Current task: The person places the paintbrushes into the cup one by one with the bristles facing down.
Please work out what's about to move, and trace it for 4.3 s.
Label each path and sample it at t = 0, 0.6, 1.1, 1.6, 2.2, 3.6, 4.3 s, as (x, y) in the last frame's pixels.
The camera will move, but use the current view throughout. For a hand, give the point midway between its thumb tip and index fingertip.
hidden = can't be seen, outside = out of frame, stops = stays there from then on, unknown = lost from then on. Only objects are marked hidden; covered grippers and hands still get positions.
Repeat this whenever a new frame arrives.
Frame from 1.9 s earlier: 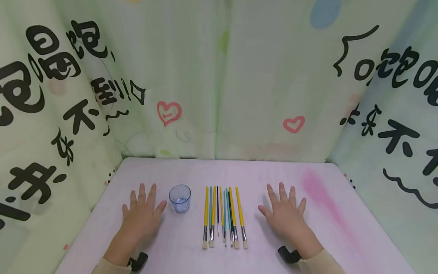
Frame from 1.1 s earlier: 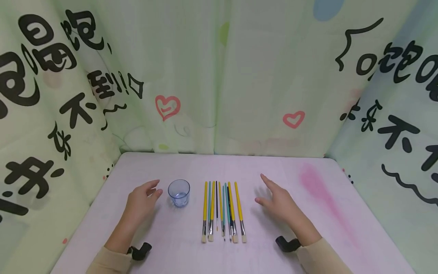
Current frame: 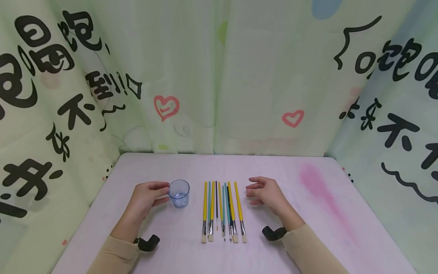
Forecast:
yellow flat paintbrush: (240, 212) (240, 212) (240, 212) (240, 212) (241, 212) (240, 200) (222, 172)
right hand: (253, 183) (243, 188) (240, 190) (239, 191) (242, 191) (244, 176) (230, 151)

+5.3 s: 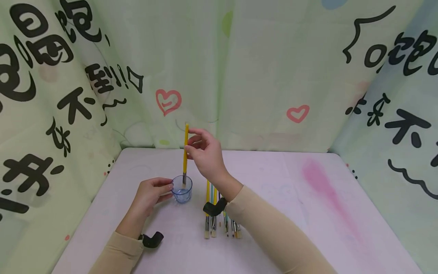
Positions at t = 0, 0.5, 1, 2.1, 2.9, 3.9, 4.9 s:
yellow flat paintbrush: (185, 157) (179, 169) (175, 172) stops
right hand: (193, 138) (183, 148) (178, 155) (194, 156) (222, 165) (240, 184) (239, 189)

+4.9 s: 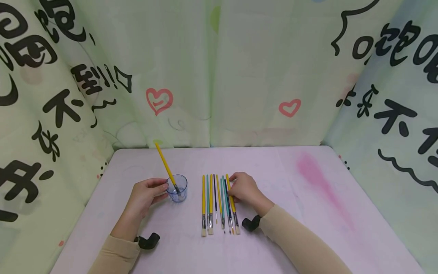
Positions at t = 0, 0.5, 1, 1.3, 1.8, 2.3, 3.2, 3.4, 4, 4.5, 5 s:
yellow flat paintbrush: (233, 205) (235, 203) (232, 190) (223, 180) (204, 167) (194, 158) (178, 169) (175, 169) (170, 169) stops
right hand: (234, 185) (235, 184) (234, 172) (227, 163) (211, 150) (202, 142) (183, 153) (180, 155) (180, 158) (193, 159) (211, 164)

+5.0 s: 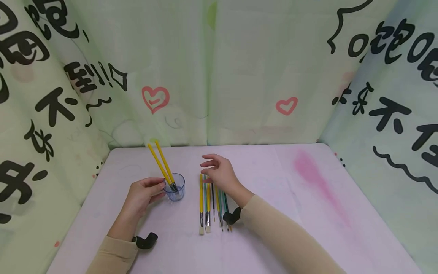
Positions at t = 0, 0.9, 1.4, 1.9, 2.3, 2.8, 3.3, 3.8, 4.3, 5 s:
thin dark blue paintbrush: (227, 205) (227, 205) (227, 205) (227, 204) (227, 204) (230, 203) (230, 198) (215, 173) (194, 156) (178, 167)
right hand: (209, 162) (231, 181) (230, 186) (230, 186) (231, 186) (231, 186) (231, 178) (222, 154) (205, 141) (184, 150)

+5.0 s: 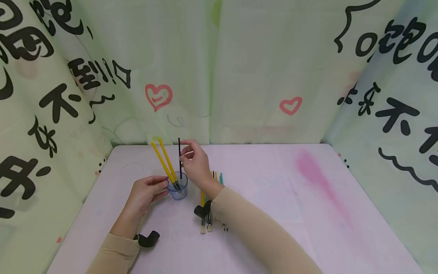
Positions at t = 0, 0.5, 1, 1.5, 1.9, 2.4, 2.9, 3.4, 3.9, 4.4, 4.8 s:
thin teal paintbrush: (225, 202) (225, 202) (225, 202) (225, 202) (225, 202) (226, 202) (228, 202) (226, 195) (206, 163) (187, 155) (182, 162)
right hand: (187, 149) (185, 156) (205, 159) (223, 168) (229, 179) (231, 184) (232, 185) (229, 175) (217, 146) (197, 140) (188, 147)

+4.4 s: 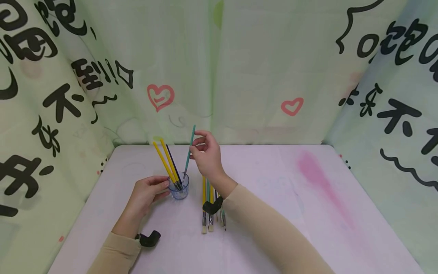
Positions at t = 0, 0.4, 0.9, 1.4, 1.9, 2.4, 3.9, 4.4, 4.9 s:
thin teal paintbrush: (189, 155) (183, 162) (176, 166) stops
thin teal paintbrush: (223, 205) (223, 205) (223, 205) (223, 205) (223, 205) (223, 205) (226, 202) (227, 196) (218, 171)
right hand: (198, 140) (189, 147) (183, 156) (196, 157) (206, 162) (221, 170) (230, 185) (230, 177) (227, 154)

